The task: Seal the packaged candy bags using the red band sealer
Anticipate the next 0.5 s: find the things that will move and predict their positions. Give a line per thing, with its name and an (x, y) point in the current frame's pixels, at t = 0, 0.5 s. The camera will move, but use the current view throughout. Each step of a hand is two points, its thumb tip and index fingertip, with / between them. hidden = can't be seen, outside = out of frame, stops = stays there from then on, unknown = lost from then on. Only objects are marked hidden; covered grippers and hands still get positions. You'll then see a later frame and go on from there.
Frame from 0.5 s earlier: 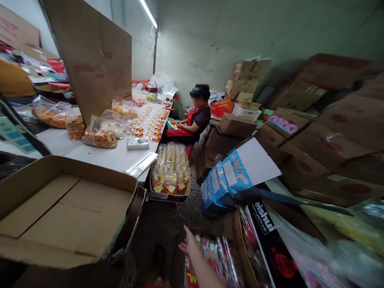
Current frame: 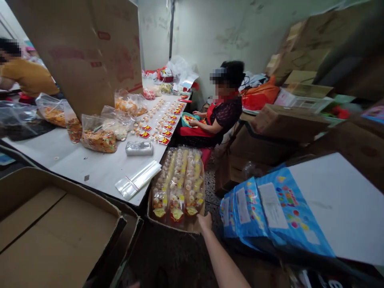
right hand: (199, 214)/(207, 212) (198, 208)/(199, 208)

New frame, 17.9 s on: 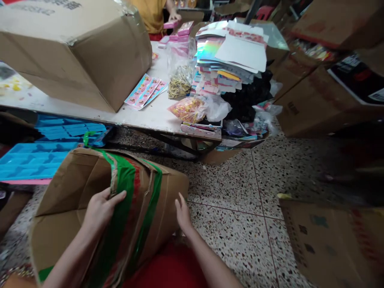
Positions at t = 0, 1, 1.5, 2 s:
empty cardboard box with green-taped rim: (84, 214) (104, 247) (110, 275) outside
printed cardboard box with green tape stripe: (161, 210) (175, 206) (172, 206) (154, 224)
left hand: (129, 193)/(127, 191) (163, 202)/(164, 203) (169, 262)/(165, 275) (123, 248)/(123, 245)
right hand: (178, 200)/(179, 194) (172, 179)/(173, 168) (148, 189)/(143, 187) (159, 238)/(152, 229)

